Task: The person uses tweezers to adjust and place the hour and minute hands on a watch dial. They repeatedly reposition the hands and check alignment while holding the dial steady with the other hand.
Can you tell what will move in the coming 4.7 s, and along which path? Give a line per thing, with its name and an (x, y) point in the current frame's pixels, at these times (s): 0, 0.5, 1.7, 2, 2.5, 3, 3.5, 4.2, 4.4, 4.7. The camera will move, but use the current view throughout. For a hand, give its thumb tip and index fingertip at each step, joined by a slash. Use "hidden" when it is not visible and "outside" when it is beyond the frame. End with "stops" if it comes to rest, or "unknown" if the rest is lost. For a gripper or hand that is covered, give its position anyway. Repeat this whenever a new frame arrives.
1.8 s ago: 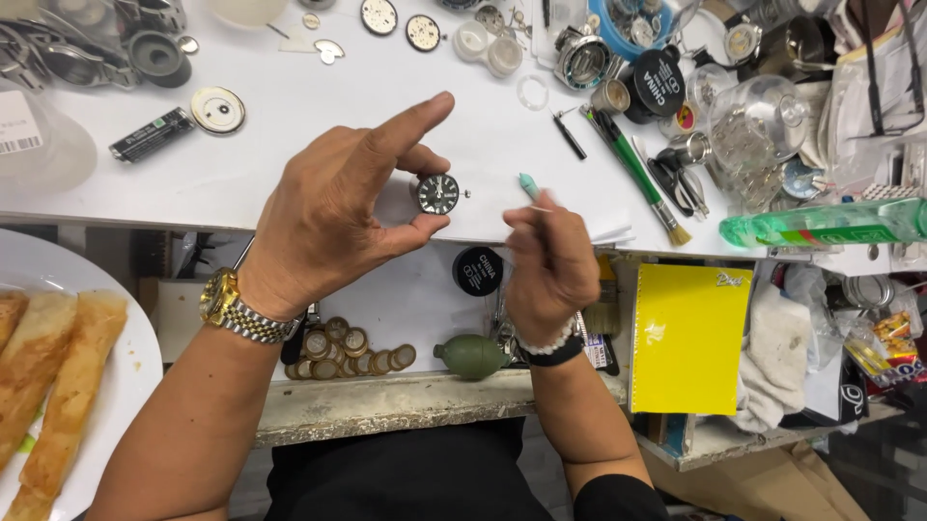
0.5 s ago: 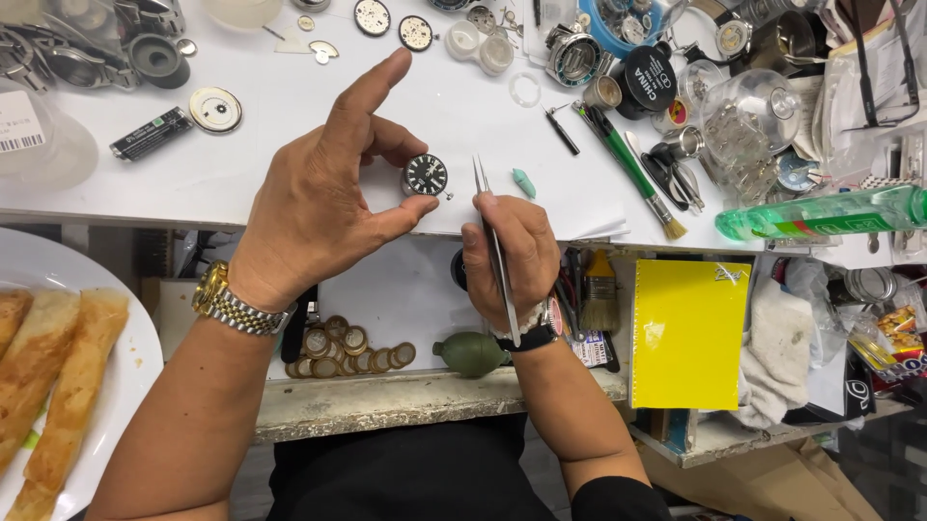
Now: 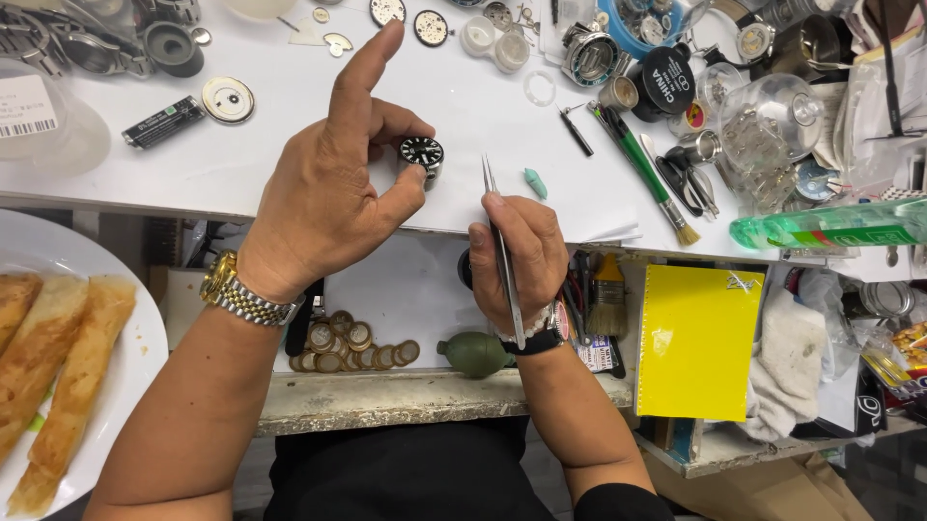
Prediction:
black watch dial on metal holder: (420, 152) (418, 148) (420, 150) (419, 149) (425, 173) stops
steel tweezers: (503, 252) (499, 250) (490, 250) (492, 250) (603, 273) (452, 173) (435, 176) (435, 177) (436, 178) (497, 149)
left hand: (415, 174)/(391, 36) (416, 162)/(385, 37) (429, 167)/(383, 39) (428, 167)/(384, 39) (442, 206)/(396, 46) (442, 204)/(392, 49) (436, 197)/(392, 51) (431, 193)/(392, 52) (434, 193)/(392, 53) (444, 214)/(393, 53)
right hand: (481, 227)/(494, 203) (477, 227)/(489, 203) (472, 225)/(482, 202) (474, 224)/(483, 201) (575, 233)/(590, 185) (485, 203)/(456, 175) (470, 199)/(437, 178) (472, 199)/(435, 179) (470, 197)/(436, 179) (512, 186)/(505, 154)

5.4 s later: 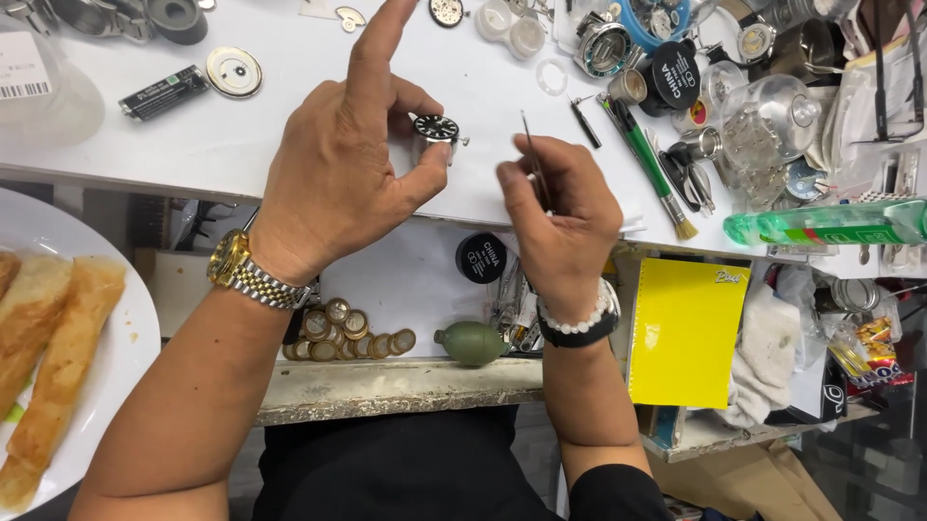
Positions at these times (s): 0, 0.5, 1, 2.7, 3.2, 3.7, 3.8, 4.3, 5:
black watch dial on metal holder: (436, 130) (429, 130) (429, 130) (437, 150) stops
steel tweezers: (537, 171) (500, 152) (498, 149) (671, 156) (742, 215) (842, 298) (868, 319) (566, 236) (510, 249)
left hand: (442, 148)/(408, 6) (446, 149)/(399, 15) (446, 148)/(397, 16) (441, 169)/(420, 24) (441, 173)/(433, 39) (448, 180)/(425, 30) (443, 185)/(426, 24) (450, 189)/(430, 18) (453, 186)/(427, 32)
right hand: (509, 165)/(525, 140) (469, 145)/(476, 138) (468, 141)/(473, 140) (655, 167)/(658, 130) unknown

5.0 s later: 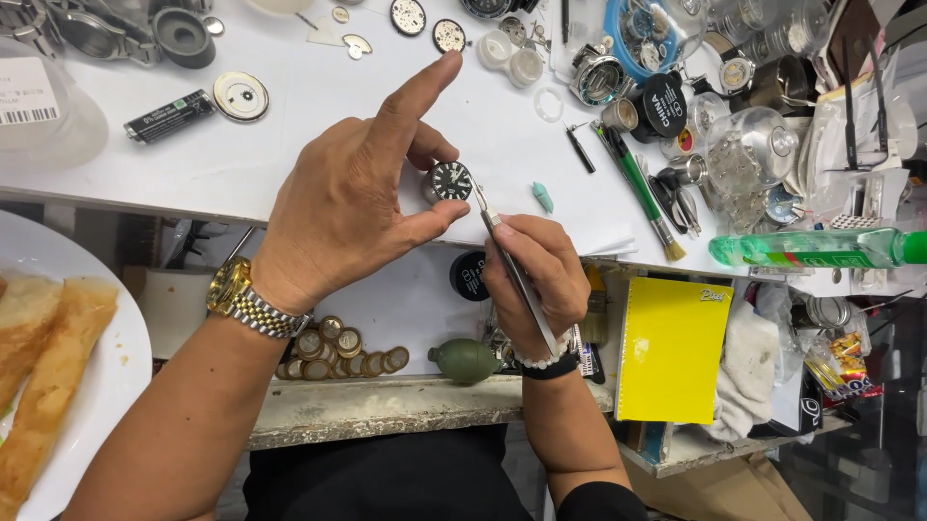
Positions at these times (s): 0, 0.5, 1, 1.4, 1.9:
steel tweezers: (516, 272) (515, 273) (515, 274) (535, 274) (517, 217)
left hand: (460, 210)/(445, 67) (460, 209)/(447, 69) (458, 208)/(446, 68) (451, 215)/(451, 67) (451, 196)/(425, 53)
right hand: (489, 243)/(501, 231) (487, 245)/(495, 231) (489, 245)/(493, 235) (511, 242)/(527, 228) (477, 190)/(488, 174)

